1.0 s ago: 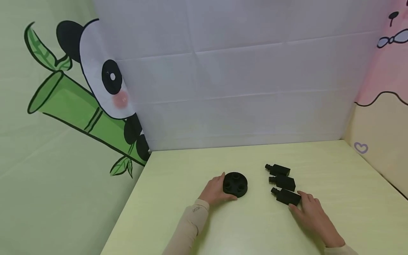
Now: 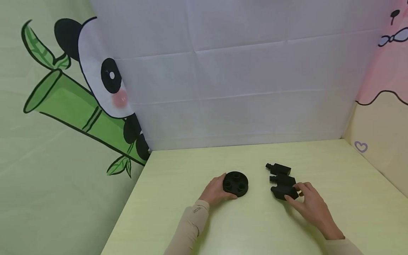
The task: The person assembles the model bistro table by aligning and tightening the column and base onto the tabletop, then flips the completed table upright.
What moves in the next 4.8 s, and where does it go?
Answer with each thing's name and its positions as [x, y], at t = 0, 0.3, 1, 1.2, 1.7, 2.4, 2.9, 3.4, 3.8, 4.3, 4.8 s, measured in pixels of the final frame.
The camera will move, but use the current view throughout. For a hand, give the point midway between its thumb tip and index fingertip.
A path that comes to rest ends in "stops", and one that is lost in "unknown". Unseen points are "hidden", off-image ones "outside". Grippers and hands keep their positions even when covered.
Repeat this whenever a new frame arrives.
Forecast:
black square table leg with threaded tip: [285, 192] [268, 184] [248, 183] [247, 181] [244, 178] [244, 178] [245, 179] [245, 180] [244, 181] [243, 183] [240, 183]
right hand: [281, 192] [265, 184] [245, 182] [241, 179] [238, 175] [238, 176] [239, 178] [239, 179] [239, 182] [236, 181] [234, 182]

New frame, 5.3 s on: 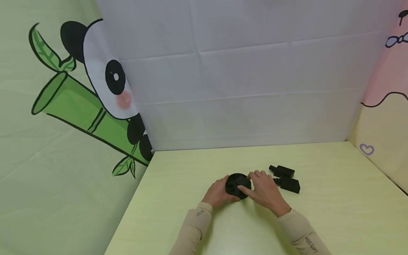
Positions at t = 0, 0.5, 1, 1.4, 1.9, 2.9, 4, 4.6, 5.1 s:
right hand: [238, 184] [235, 181] [235, 179] [236, 178] [237, 178] [238, 174] [244, 179] stops

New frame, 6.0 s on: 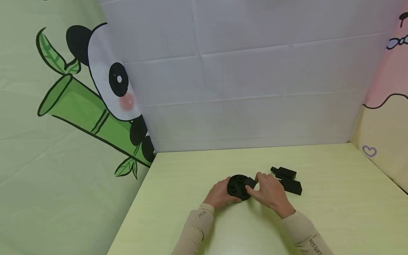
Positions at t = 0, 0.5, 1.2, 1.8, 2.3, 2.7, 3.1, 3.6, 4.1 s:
black square table leg with threaded tip: [291, 186] [291, 186] [289, 185] [266, 169] [246, 170] [242, 171] [240, 172] [237, 171] [237, 171]
right hand: [246, 185] [246, 185] [290, 188] [263, 168] [242, 168] [234, 169] [235, 172] [233, 173] [230, 169]

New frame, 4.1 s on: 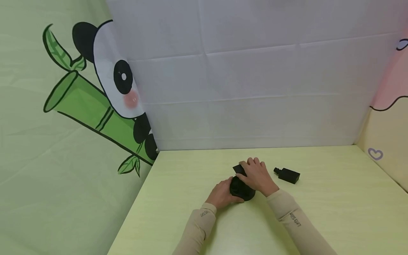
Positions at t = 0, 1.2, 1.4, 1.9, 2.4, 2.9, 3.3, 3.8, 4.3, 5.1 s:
black square table leg with threaded tip: [240, 171] [240, 169] [240, 169] [240, 169] [240, 168] [241, 167] [241, 167] [243, 167] [244, 167] [247, 165]
right hand: [233, 169] [234, 166] [234, 167] [236, 167] [236, 167] [237, 168] [236, 164] [238, 164] [240, 164] [245, 165]

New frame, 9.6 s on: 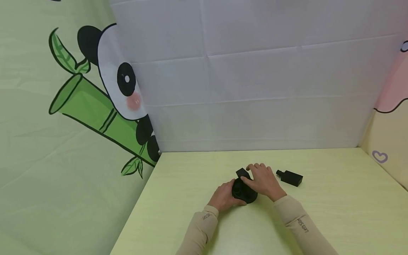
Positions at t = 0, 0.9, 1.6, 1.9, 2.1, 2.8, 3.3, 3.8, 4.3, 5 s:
right hand: [239, 174] [237, 171] [238, 171] [239, 171] [239, 171] [238, 168] [238, 168] [240, 168] [242, 169] [281, 172]

